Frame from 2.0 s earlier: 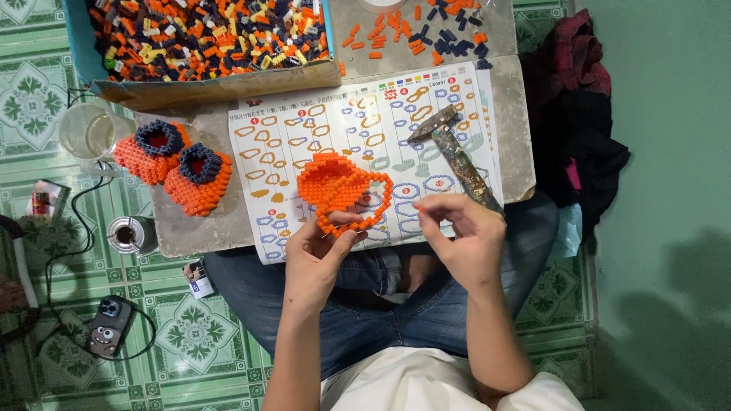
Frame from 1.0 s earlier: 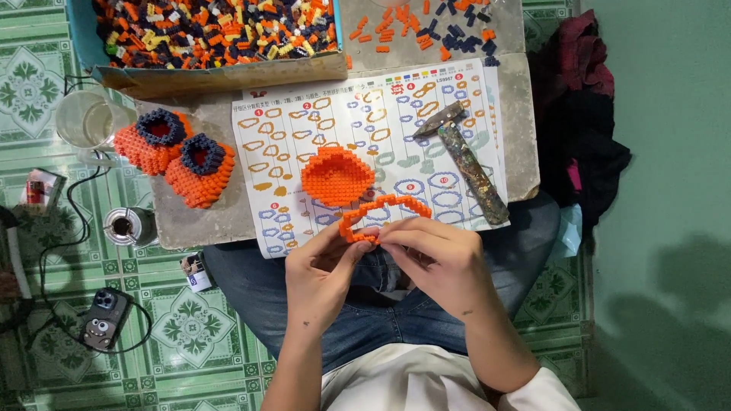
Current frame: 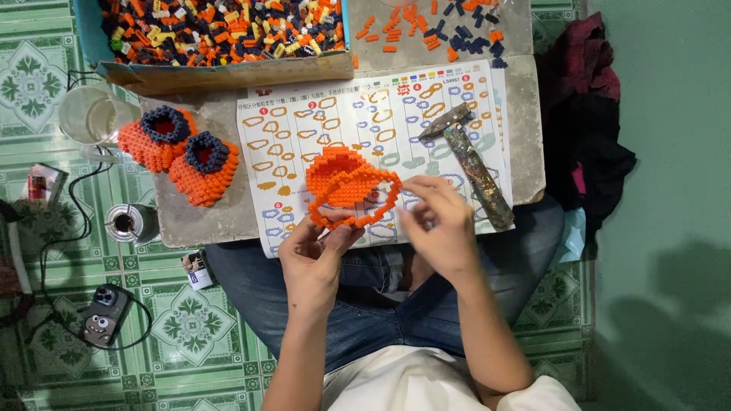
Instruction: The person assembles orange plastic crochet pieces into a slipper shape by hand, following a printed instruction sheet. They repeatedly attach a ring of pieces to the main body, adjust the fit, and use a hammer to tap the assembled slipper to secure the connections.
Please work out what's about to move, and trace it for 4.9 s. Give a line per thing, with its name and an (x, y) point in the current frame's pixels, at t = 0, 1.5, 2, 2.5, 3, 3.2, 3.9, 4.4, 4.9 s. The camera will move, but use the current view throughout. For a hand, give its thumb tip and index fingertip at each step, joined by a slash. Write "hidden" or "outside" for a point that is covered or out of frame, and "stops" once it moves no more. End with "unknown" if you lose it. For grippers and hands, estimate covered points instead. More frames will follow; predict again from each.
orange brick ring: (355, 200) (367, 215) (366, 219) (366, 232) stops
left hand: (350, 225)/(345, 210) (361, 233)/(351, 221) (367, 238)/(354, 222) (366, 243)/(355, 226) (362, 242)/(353, 232) (361, 243)/(352, 231) (365, 243)/(355, 230) stops
right hand: (400, 210)/(400, 190) (372, 238)/(374, 223) (367, 237)/(371, 224) (366, 242)/(372, 232) (364, 246)/(371, 239) (366, 245)/(371, 242) (372, 246)/(376, 238) stops

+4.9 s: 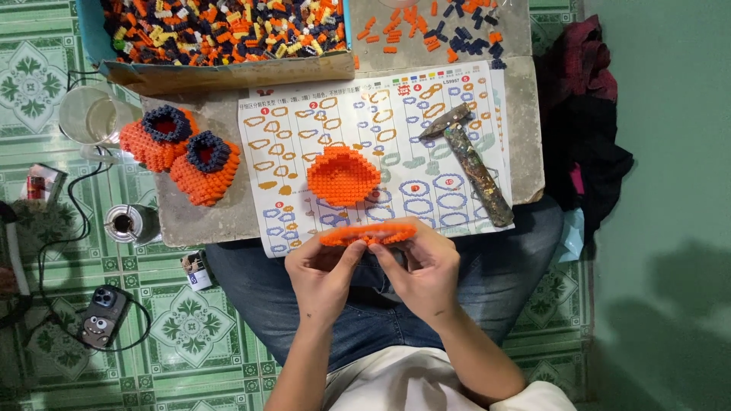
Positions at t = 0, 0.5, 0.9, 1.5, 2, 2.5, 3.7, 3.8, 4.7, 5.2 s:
orange brick ring: (368, 234) (370, 224) (352, 195) (345, 167) (343, 167) (344, 167) (379, 220) (382, 228) (355, 175) (345, 184)
left hand: (368, 246)/(356, 233) (368, 239)/(357, 224) (346, 218)/(326, 184) (326, 174)/(314, 148) (313, 168)/(312, 152) (311, 164)/(314, 147) (375, 240)/(360, 228) (380, 247)/(365, 237) (337, 202)/(315, 162) (313, 194)/(312, 165)
right hand: (369, 245)/(375, 233) (378, 240)/(382, 225) (386, 212)/(396, 174) (382, 177)/(380, 161) (378, 179)/(375, 161) (378, 180)/(375, 161) (392, 240)/(397, 217) (394, 244)/(397, 225) (394, 195)/(396, 167) (382, 197)/(380, 173)

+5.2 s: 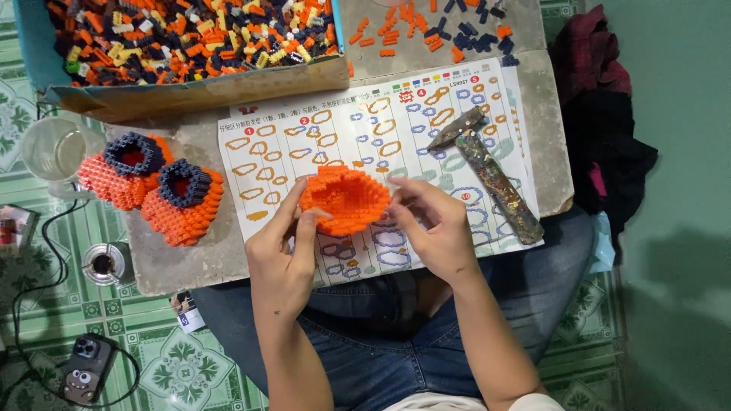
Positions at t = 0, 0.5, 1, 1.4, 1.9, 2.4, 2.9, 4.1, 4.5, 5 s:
left hand: (309, 214)/(305, 180) (303, 202)/(307, 179) (299, 194)/(303, 178) (298, 198)/(304, 183) (303, 207)/(307, 195) (309, 212)/(309, 202) (309, 213)/(309, 202) (306, 209)/(306, 200) (299, 207)/(302, 198) (280, 201)/(286, 191)
right hand: (388, 210)/(384, 183) (382, 210)/(378, 191) (383, 210)/(381, 192) (384, 209)/(380, 191) (387, 206)/(382, 188) (392, 202)/(382, 185) (393, 201)/(381, 184) (391, 201)/(381, 182) (414, 198)/(406, 186) (433, 208)/(433, 193)

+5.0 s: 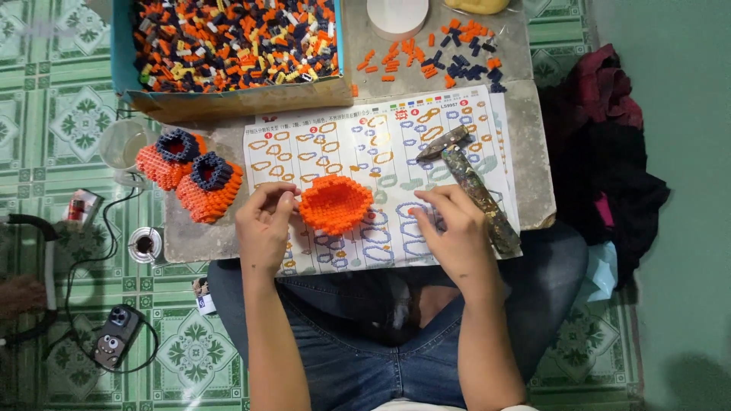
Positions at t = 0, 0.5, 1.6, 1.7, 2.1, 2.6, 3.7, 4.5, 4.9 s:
orange brick ring: (335, 202) (337, 196) (333, 197) (332, 196) (333, 194) (331, 192) (331, 194) (329, 199) (335, 269)
left hand: (288, 194)/(295, 188) (300, 187)/(302, 176) (331, 221)/(330, 207) (335, 222)/(334, 208) (339, 219)/(337, 208) (338, 213)/(337, 203) (313, 197)/(308, 175) (318, 226)/(307, 207) (366, 302)/(341, 273)
right hand: (415, 208)/(414, 194) (410, 206)/(411, 205) (404, 202)/(407, 200) (403, 202)/(405, 199) (395, 204)/(395, 200) (397, 200)/(397, 196) (406, 202)/(409, 195) (403, 209)/(405, 206) (421, 281)/(421, 270)

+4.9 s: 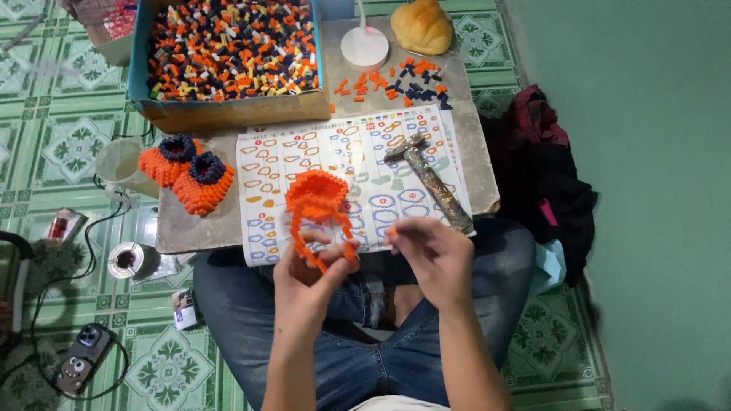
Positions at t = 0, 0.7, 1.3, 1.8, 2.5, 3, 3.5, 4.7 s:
orange brick ring: (323, 236) (339, 290) (341, 290) (343, 294) (341, 303) (345, 305) (345, 303) (349, 280)
left hand: (348, 264)/(328, 241) (369, 310)/(361, 286) (372, 310)/(362, 282) (372, 309)/(362, 282) (353, 316)/(343, 282) (357, 303)/(341, 278) (357, 301)/(341, 279) (353, 289)/(344, 268)
right hand: (393, 238)/(393, 228) (381, 298)/(380, 285) (379, 295)/(379, 283) (379, 298)/(379, 284) (369, 303)/(370, 288) (368, 304)/(366, 290) (369, 300)/(367, 287) (361, 283)/(356, 270)

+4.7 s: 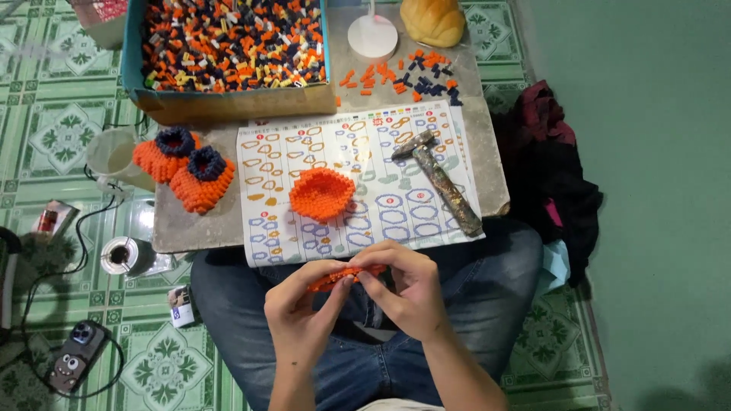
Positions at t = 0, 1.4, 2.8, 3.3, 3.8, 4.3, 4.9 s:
orange brick ring: (348, 276) (302, 244) (311, 176) (321, 182) (315, 189) stops
left hand: (352, 285)/(343, 264) (305, 234)/(298, 219) (319, 170)/(325, 156) (335, 170)/(339, 157) (305, 210)/(294, 171) (306, 216)/(297, 194) (300, 208)/(297, 192)
right hand: (361, 279)/(355, 266) (446, 72)/(439, 68) (379, 200)/(374, 195) (356, 187)/(345, 173) (349, 182)/(341, 174) (349, 191)/(343, 181) (353, 191)/(347, 178)

